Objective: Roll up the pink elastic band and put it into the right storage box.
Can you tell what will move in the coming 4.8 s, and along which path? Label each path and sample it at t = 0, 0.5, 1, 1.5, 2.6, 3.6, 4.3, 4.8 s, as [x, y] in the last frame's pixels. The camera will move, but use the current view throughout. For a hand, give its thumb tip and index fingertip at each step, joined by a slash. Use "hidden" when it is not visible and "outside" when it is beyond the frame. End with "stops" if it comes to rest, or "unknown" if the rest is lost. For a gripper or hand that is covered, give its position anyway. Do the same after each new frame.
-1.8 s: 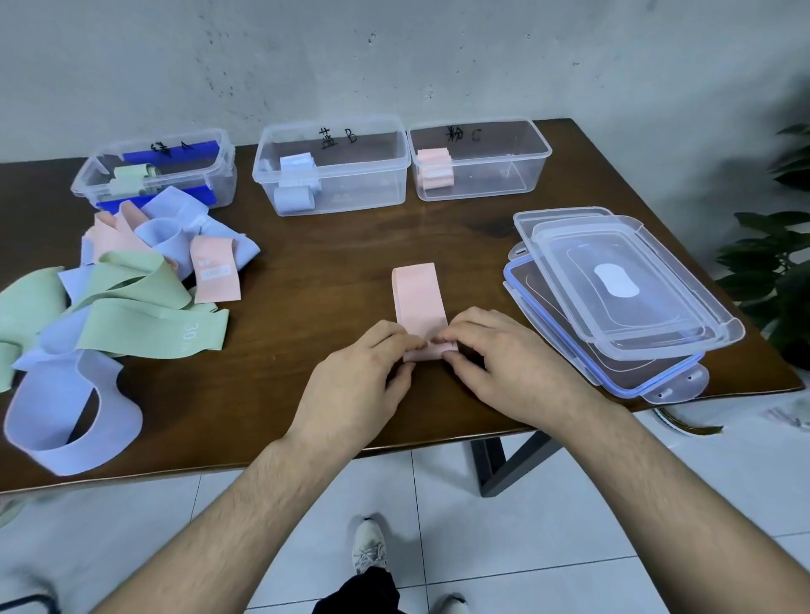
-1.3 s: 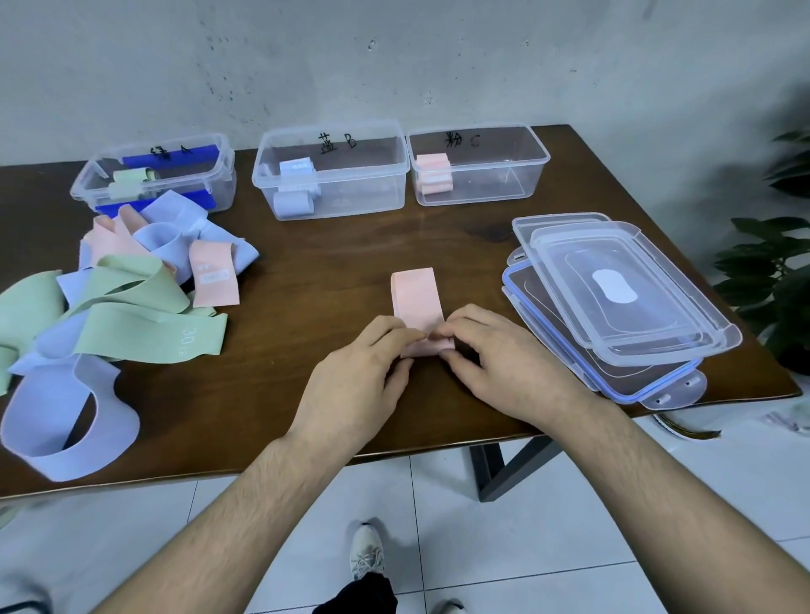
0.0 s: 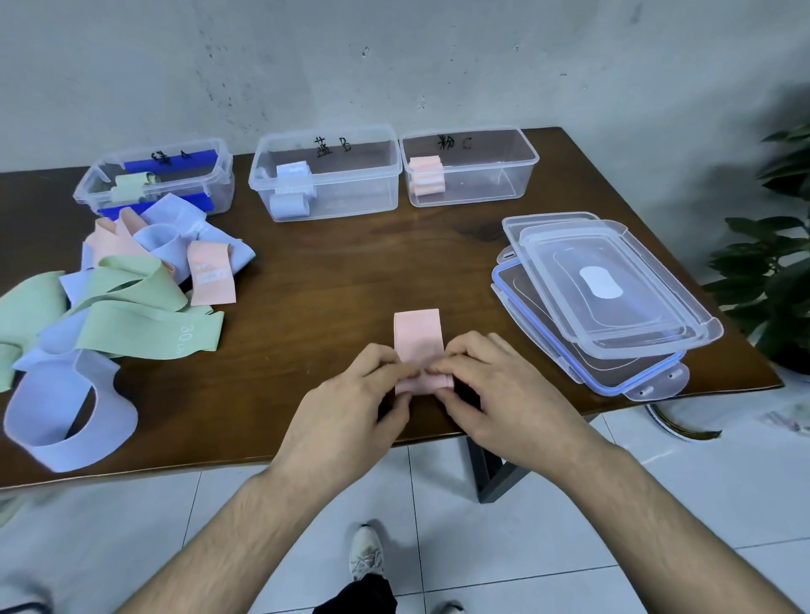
pink elastic band: [420, 352] [420, 348] [419, 341] [418, 335] [418, 326] [403, 254] [395, 220] [405, 176]
left hand: [409, 395]/[421, 374] [404, 386]/[414, 368] [406, 377]/[415, 352] [405, 363]/[417, 338] [406, 345]/[413, 319] [406, 244]/[413, 251] [403, 220]/[417, 223] [410, 190]/[417, 195]
right hand: [436, 388]/[421, 369] [432, 379]/[417, 363] [435, 366]/[419, 353] [430, 356]/[416, 340] [427, 331]/[420, 314] [399, 276]/[413, 262] [383, 256]/[390, 196] [394, 203]/[419, 176]

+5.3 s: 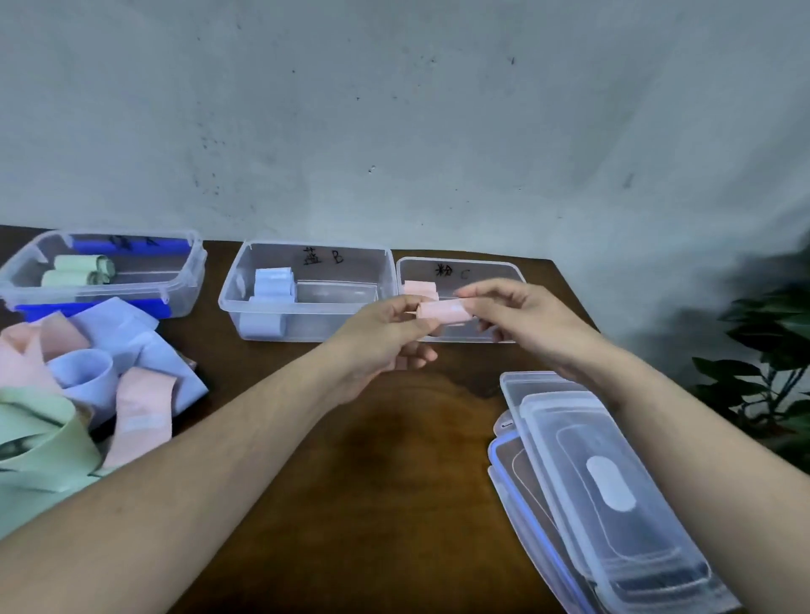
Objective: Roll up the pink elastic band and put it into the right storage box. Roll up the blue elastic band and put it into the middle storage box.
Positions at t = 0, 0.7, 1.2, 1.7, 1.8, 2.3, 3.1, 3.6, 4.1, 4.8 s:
pink elastic band: [444, 311] [449, 303] [424, 326] stops
blue elastic band: [177, 375] [177, 375] [177, 375] [177, 375] [177, 375] [177, 375] [186, 379] [255, 369] [278, 394] [321, 468]
pink elastic band with white label: [142, 418] [142, 418] [142, 418] [142, 418] [142, 418] [142, 418] [188, 409] [218, 403] [221, 404] [191, 402]
left hand: [435, 322]/[437, 306] [440, 255]/[433, 288] [425, 288]/[407, 307] [427, 290]/[406, 303] [428, 288]/[402, 304] [381, 314]/[379, 317] [175, 389]/[195, 360] [246, 368]/[243, 334] [182, 363]/[213, 359] [272, 438]/[301, 439]
right hand: [466, 301]/[455, 297] [461, 298]/[463, 300] [439, 322]/[441, 320] [438, 320]/[446, 319] [433, 298]/[442, 304] [377, 311]/[383, 322] [277, 406]/[280, 412] [246, 395]/[253, 350] [286, 348]/[304, 377] [319, 370]/[315, 393]

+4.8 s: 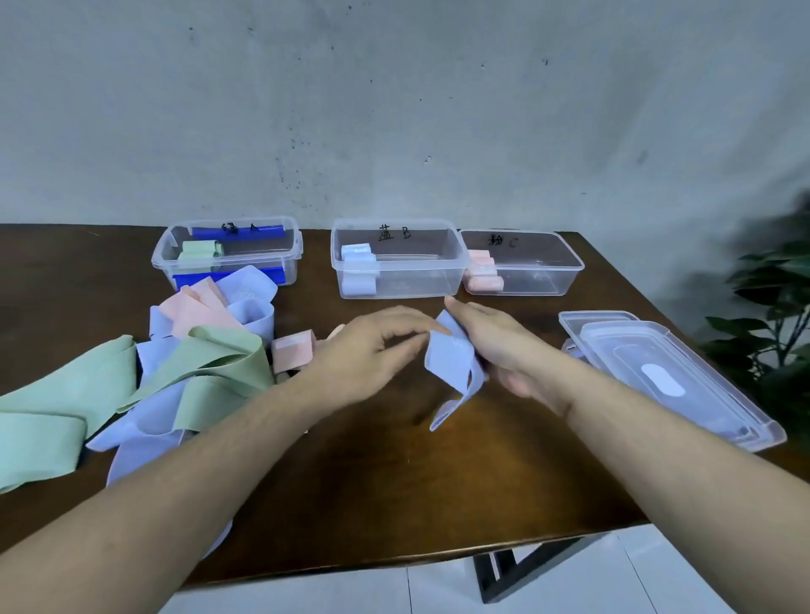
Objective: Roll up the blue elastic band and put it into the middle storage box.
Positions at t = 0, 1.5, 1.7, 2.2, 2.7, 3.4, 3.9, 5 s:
blue elastic band: [453, 365] [464, 384] [462, 386] [461, 388] [461, 396] [462, 392] [463, 390] [464, 379]
left hand: [426, 335]/[448, 333] [468, 475]/[470, 443] [468, 483]/[470, 469] [461, 469]/[459, 466] [457, 472]/[459, 474] [462, 468]/[462, 468] [459, 473]/[459, 470] [457, 455]/[454, 454]
right hand: [444, 293]/[434, 318] [478, 465]/[464, 439] [479, 485]/[465, 453] [478, 471]/[474, 466] [476, 478]/[475, 473] [477, 471]/[476, 470] [478, 473]/[472, 457] [479, 451]/[468, 439]

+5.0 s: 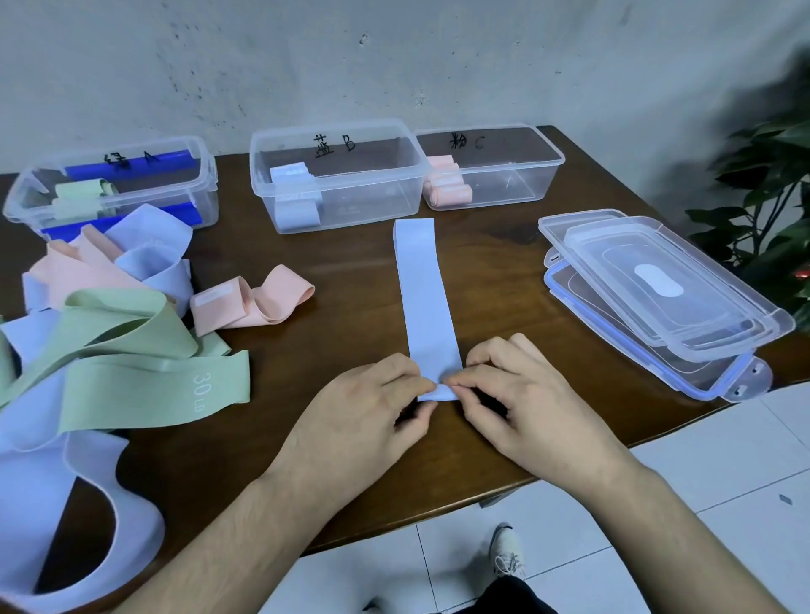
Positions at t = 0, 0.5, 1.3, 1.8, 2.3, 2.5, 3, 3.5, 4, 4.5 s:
blue elastic band: [427, 310] [431, 316] [431, 313] [429, 310] [429, 306] [429, 304] [429, 302] [429, 297] [428, 293] [428, 289]
left hand: [431, 399]/[429, 397] [437, 406]/[437, 404] [433, 406]/[433, 394] [434, 388]/[439, 374] [431, 386]/[434, 375] [432, 367]/[439, 355] [430, 367]/[439, 350] [432, 365]/[441, 342] [429, 363]/[434, 347] [426, 355]/[436, 335]
right hand: [458, 390]/[445, 378] [457, 403]/[443, 397] [456, 399]/[442, 378] [453, 390]/[439, 369] [453, 381]/[440, 365] [453, 384]/[441, 365] [451, 376]/[437, 355] [449, 368]/[435, 344] [447, 358]/[433, 335] [448, 349]/[434, 331]

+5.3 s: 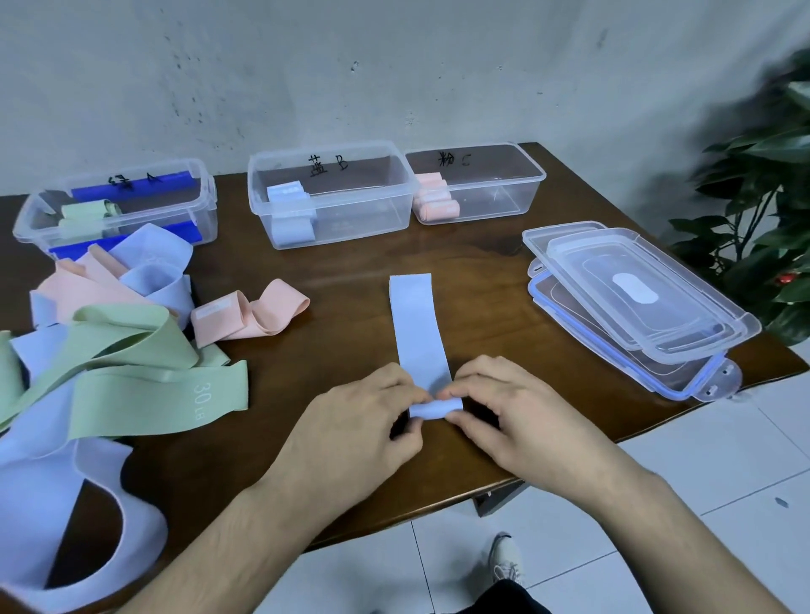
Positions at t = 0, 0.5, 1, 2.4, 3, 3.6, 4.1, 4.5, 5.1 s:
blue elastic band: [420, 347] [421, 346] [420, 339] [419, 326] [418, 329] [421, 359] [420, 352] [418, 348] [418, 342]
left hand: [425, 420]/[431, 406] [427, 419]/[431, 397] [425, 398]/[430, 377] [417, 370]/[428, 351] [420, 376]/[430, 344] [422, 401]/[425, 379] [420, 388]/[425, 369] [418, 386]/[424, 365] [414, 377]/[424, 349]
right hand: [449, 416]/[434, 397] [447, 413]/[433, 394] [444, 400]/[429, 381] [441, 374]/[426, 346] [438, 376]/[422, 348] [448, 412]/[431, 386] [445, 402]/[428, 371] [442, 384]/[423, 361] [440, 373]/[423, 345]

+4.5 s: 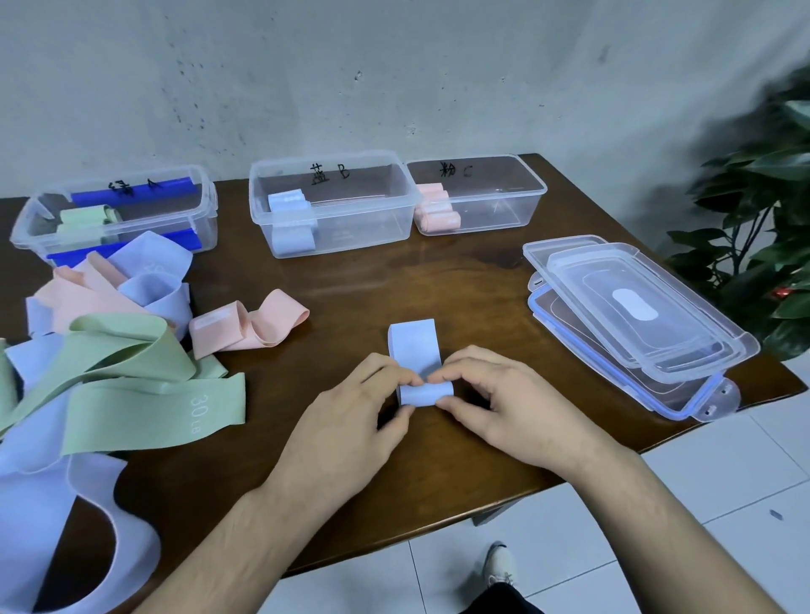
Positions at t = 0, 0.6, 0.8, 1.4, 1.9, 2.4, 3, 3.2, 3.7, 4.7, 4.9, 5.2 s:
blue elastic band: [418, 363] [417, 357] [417, 355] [426, 386] [424, 379] [424, 371] [412, 362] [399, 340] [384, 301] [332, 166] [320, 170] [328, 193]
left hand: [416, 403]/[423, 381] [413, 392]/[423, 364] [412, 385]/[421, 357] [417, 413]/[424, 389] [414, 404]/[418, 377] [420, 386]/[423, 348] [402, 375]/[417, 330] [399, 353]/[388, 307] [391, 302]/[378, 283] [339, 172]/[319, 156] [298, 136]/[294, 142] [273, 173]/[290, 174]
right hand: [441, 401]/[422, 377] [438, 389]/[422, 360] [435, 393]/[419, 356] [444, 410]/[427, 385] [438, 396]/[426, 371] [435, 383]/[424, 358] [418, 383]/[404, 345] [402, 365]/[399, 330] [391, 326]/[394, 278] [336, 179]/[327, 164] [331, 181]/[327, 168] [333, 196]/[332, 186]

